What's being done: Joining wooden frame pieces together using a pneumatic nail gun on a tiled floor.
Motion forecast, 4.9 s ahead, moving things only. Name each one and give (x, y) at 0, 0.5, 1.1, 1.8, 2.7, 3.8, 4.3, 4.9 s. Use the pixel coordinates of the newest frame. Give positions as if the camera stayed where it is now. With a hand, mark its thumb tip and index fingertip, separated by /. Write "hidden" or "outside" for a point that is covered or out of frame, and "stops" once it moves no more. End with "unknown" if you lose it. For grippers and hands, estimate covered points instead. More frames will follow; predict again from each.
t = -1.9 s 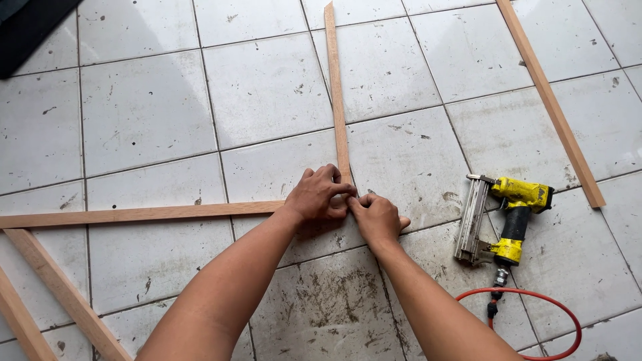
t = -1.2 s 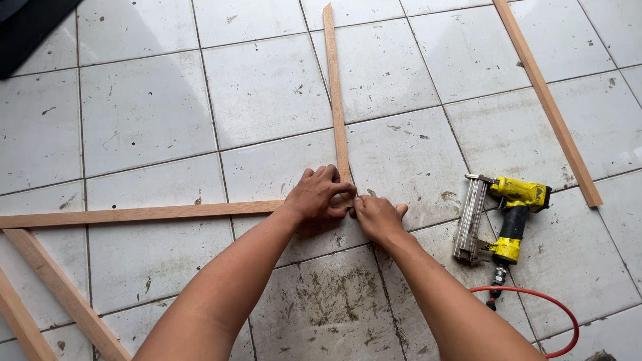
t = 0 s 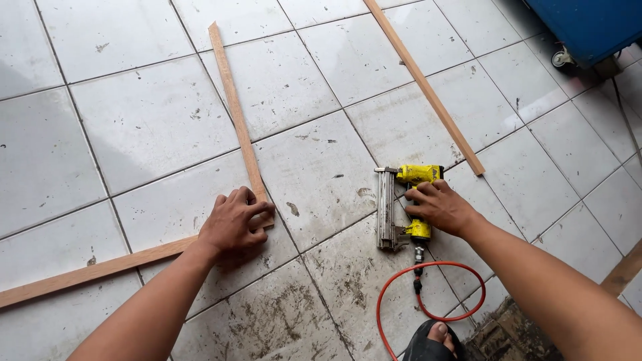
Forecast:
yellow pneumatic nail gun: (413, 201) (371, 211) (301, 262) (283, 261) (277, 257) (276, 258) (282, 265) (290, 265)
long mitered wooden strip: (115, 266) (97, 273) (61, 282) (53, 286) (44, 289) (42, 290) (46, 290) (46, 295)
short mitered wooden strip: (239, 120) (236, 122) (233, 124) (231, 127) (232, 128) (231, 128) stops
right hand: (423, 204)/(414, 209) (375, 231)/(377, 223) (305, 283)/(308, 271) (288, 280)/(287, 271) (284, 274)/(284, 250) (283, 272)/(283, 255) (289, 282)/(287, 264) (296, 283)/(295, 271)

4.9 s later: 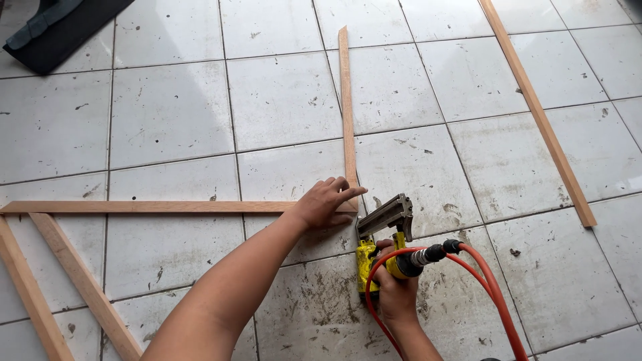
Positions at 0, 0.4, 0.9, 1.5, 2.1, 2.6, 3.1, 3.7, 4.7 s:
yellow pneumatic nail gun: (384, 250) (383, 247) (381, 239) (380, 235) (379, 236) (393, 249) (434, 249) (459, 217) (457, 198)
long mitered wooden strip: (179, 208) (182, 205) (182, 201) (183, 200) (179, 205) (181, 208) (187, 184) (237, 196) (261, 181)
short mitered wooden strip: (347, 116) (351, 114) (354, 111) (354, 111) (350, 110) (348, 113) (366, 122) (398, 122) (407, 110)
left hand: (349, 217)/(361, 193) (343, 212)/(344, 200) (353, 213)/(368, 186) (357, 213)/(368, 191) (356, 214)/(366, 192) (353, 214)/(364, 196) (311, 216)/(343, 177) (353, 242)/(346, 207) (371, 204)/(373, 195)
right hand: (375, 271)/(378, 259) (372, 269)/(376, 258) (371, 262)/(375, 239) (369, 258)/(373, 234) (369, 254)/(374, 238) (383, 271)/(388, 256) (448, 265)/(447, 260) (472, 234)/(452, 216) (472, 215)/(462, 204)

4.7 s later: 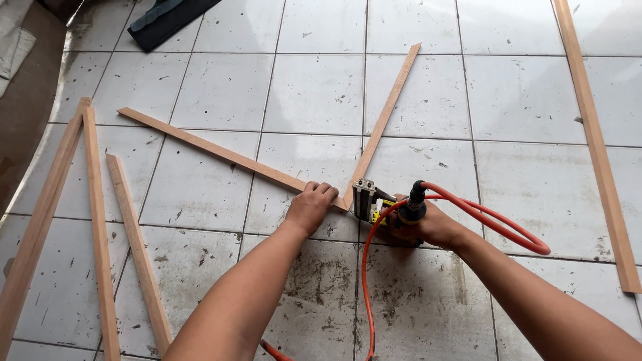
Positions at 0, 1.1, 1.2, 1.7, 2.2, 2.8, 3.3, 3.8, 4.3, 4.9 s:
yellow pneumatic nail gun: (387, 212) (387, 205) (387, 206) (387, 205) (388, 206) (388, 208) (388, 217) (416, 223) (425, 251) (408, 274)
left hand: (328, 201)/(334, 194) (328, 201)/(332, 192) (328, 202)/(332, 191) (327, 202)/(331, 191) (327, 202)/(331, 192) (327, 201)/(331, 193) (329, 202)/(333, 196) (330, 200)/(336, 187) (292, 211)/(279, 206) (172, 230)/(169, 236)
right hand: (398, 232)/(391, 218) (394, 225)/(390, 212) (394, 226)/(390, 212) (394, 229)/(391, 211) (394, 230)/(390, 210) (393, 231)/(390, 216) (392, 230)/(393, 229) (419, 245)/(409, 238) (442, 266)/(421, 261) (282, 213)/(288, 213)

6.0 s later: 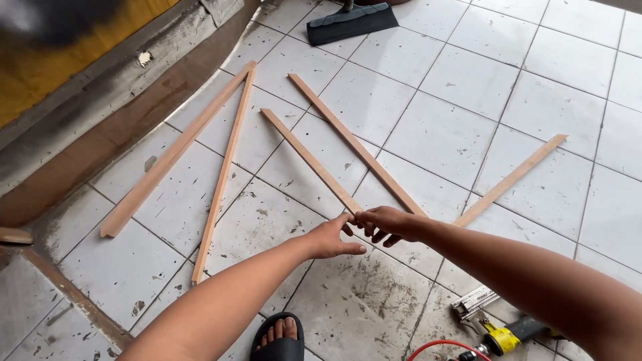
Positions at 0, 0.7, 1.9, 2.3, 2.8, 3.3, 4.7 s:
short mitered wooden strip: (316, 167) (360, 186) (359, 176) stops
long mitered wooden strip: (226, 165) (226, 165) (240, 180) (343, 156) (383, 190) (447, 141) (323, 136)
left hand: (365, 247)/(353, 225) (337, 245)/(334, 243) (254, 266)/(252, 253) (245, 236)/(255, 230) (257, 188)/(259, 170) (386, 217)/(386, 206) (319, 118)/(313, 127)
right hand: (356, 216)/(360, 230) (411, 253)/(434, 259) (270, 215)/(288, 226) (349, 192)/(323, 167) (401, 202)/(407, 200) (429, 173)/(436, 163) (318, 166)/(322, 157)

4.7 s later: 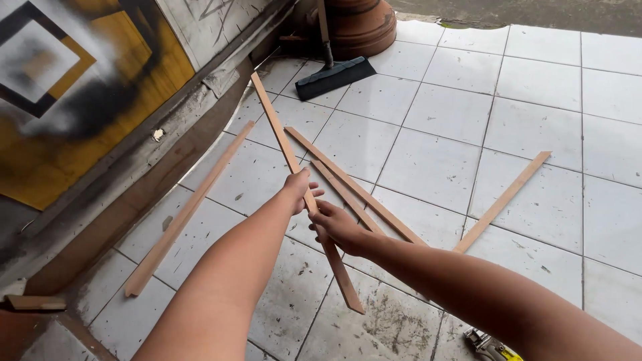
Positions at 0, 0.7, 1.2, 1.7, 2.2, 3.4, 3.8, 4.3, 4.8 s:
long mitered wooden strip: (359, 191) (359, 191) (359, 191) (359, 191) (359, 191) (359, 191) (359, 191) (359, 191) (354, 169)
short mitered wooden strip: (499, 206) (499, 206) (499, 206) (499, 206) (499, 206) (499, 206) (499, 206) (499, 206) (496, 188)
short mitered wooden strip: (359, 214) (398, 202) (561, 238) (543, 236) (525, 225) (491, 210) (479, 206) (513, 225) (516, 225)
long mitered wooden strip: (304, 187) (333, 164) (319, 203) (354, 211) (350, 207) (358, 197) (358, 197) (352, 200) (354, 193)
left hand: (305, 169)/(303, 176) (310, 197)/(301, 207) (328, 213)/(332, 207) (332, 203)/(336, 204) (338, 203)/(348, 199) (486, 211)/(482, 200) (471, 199)/(486, 193) (418, 295)/(423, 282) (423, 229)/(424, 220)
right hand: (305, 213)/(310, 204) (405, 229)/(406, 224) (555, 248)/(565, 258) (538, 246)/(542, 256) (522, 234)/(519, 236) (566, 306)/(586, 288) (485, 275)/(476, 264) (479, 268)/(492, 264) (479, 267)/(500, 255)

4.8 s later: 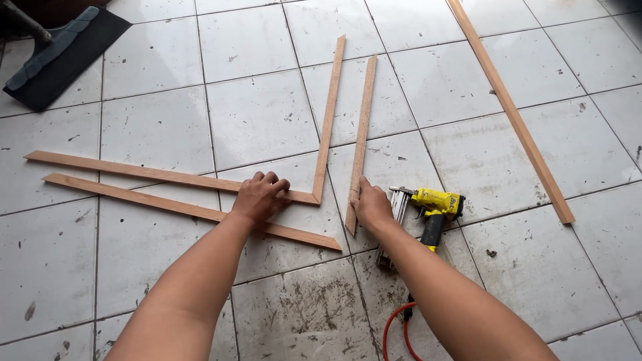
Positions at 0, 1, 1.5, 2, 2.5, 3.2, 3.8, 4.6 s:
long mitered wooden strip: (171, 178) (143, 159) stops
short mitered wooden strip: (329, 116) (282, 84) stops
short mitered wooden strip: (361, 143) (343, 126) (342, 126) (337, 127) stops
long mitered wooden strip: (189, 210) (181, 195) stops
left hand: (288, 198)/(283, 189) (317, 215)/(313, 206) (317, 213)/(311, 207) (316, 214)/(313, 208) (323, 216)/(320, 206) (322, 218)/(333, 198) (323, 218)/(334, 202) (324, 219)/(333, 204)
right hand: (352, 203)/(362, 180) (339, 188)/(345, 165) (336, 191)/(345, 175) (335, 194)/(338, 210) (335, 197)/(340, 214) (336, 212)/(335, 221) (333, 212)/(339, 223) (333, 215)/(338, 231)

